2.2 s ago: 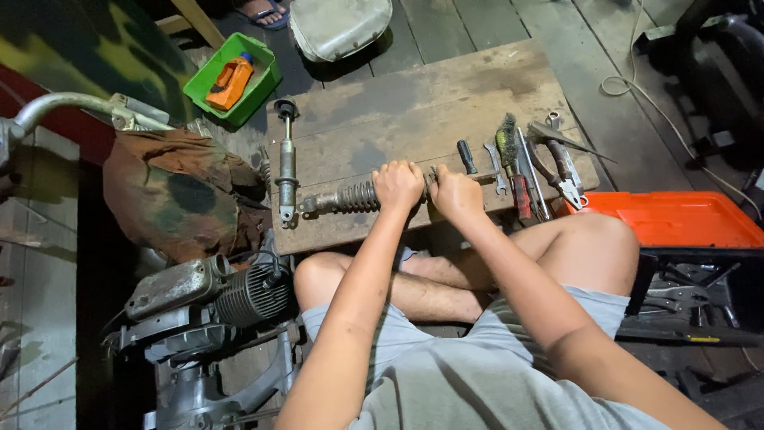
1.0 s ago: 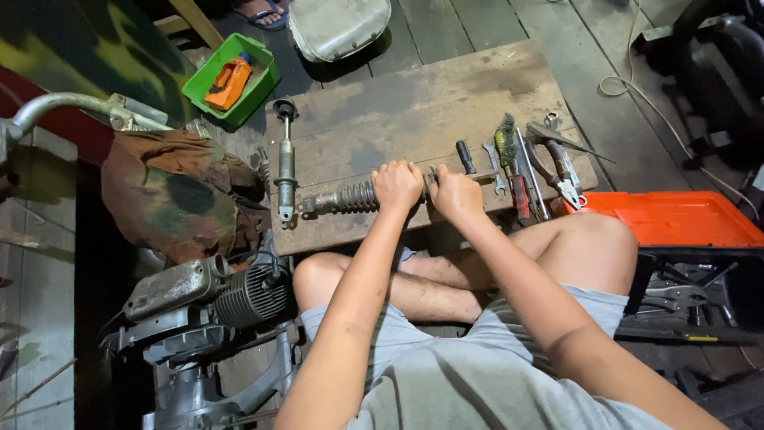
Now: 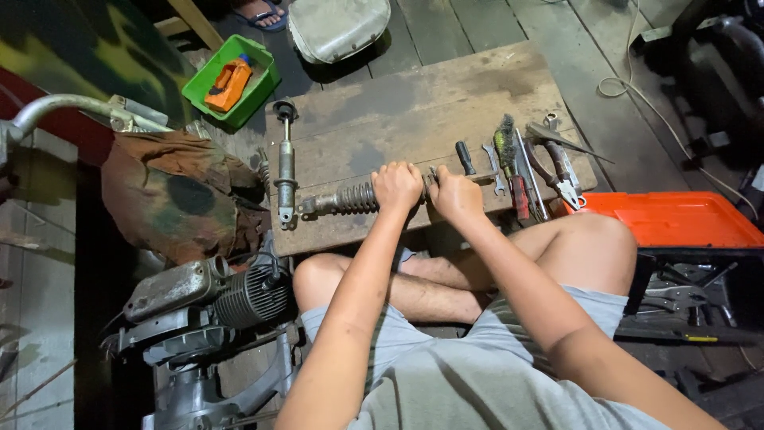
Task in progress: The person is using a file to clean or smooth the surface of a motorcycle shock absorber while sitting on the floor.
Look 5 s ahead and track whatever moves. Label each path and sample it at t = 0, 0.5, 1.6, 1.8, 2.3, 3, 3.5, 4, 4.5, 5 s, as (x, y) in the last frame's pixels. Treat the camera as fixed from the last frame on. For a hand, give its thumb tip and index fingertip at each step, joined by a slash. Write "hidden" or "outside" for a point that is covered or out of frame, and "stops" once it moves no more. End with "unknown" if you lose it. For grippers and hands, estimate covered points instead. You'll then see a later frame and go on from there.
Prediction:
left hand: (410, 165)/(406, 173) (403, 175)/(393, 181) (378, 172)/(377, 181) (377, 171)/(375, 180) (377, 168)/(375, 179) (381, 172)/(378, 182) (380, 171)/(379, 180) (381, 176)/(379, 184) (387, 181)/(381, 187) (386, 182)/(379, 187)
right hand: (436, 184)/(443, 181) (440, 186)/(446, 184) (400, 184)/(406, 184) (402, 186)/(408, 186) (395, 178)/(404, 181) (398, 175)/(404, 178) (406, 190)/(406, 191) (409, 187)/(417, 187) (404, 175)/(415, 176) (404, 186)/(415, 187)

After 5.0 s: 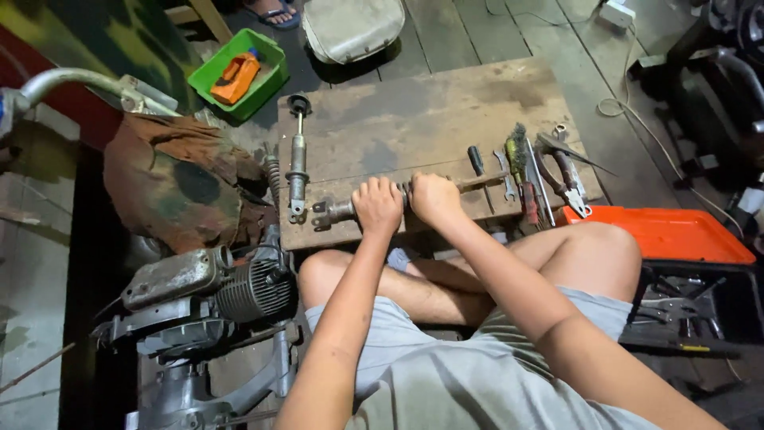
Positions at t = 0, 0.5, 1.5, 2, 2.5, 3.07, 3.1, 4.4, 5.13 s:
rusty shock absorber with coil spring: (407, 198) (409, 198) (412, 203) (411, 205) (413, 209) (412, 208) (412, 211) (414, 215) (413, 217)
left hand: (394, 184)/(387, 188) (398, 185)/(389, 190) (400, 196)/(392, 198) (399, 200)/(393, 200) (395, 191)/(391, 200) (392, 187)/(387, 200) (392, 186)/(387, 200) (395, 195)/(386, 204) (395, 195)/(387, 204)

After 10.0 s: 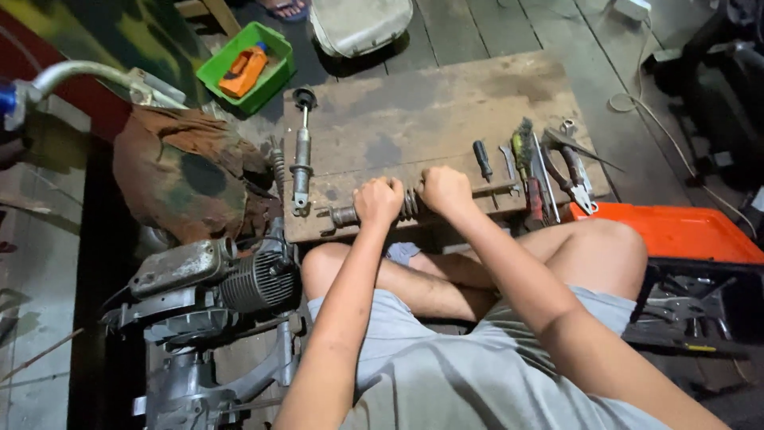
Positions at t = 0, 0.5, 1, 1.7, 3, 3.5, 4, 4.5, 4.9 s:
rusty shock absorber with coil spring: (413, 203) (414, 205) (408, 202) (410, 197) (404, 186) stops
left hand: (393, 180)/(388, 191) (393, 182)/(389, 191) (391, 179)/(387, 190) (395, 174)/(388, 182) (398, 166)/(391, 174) stops

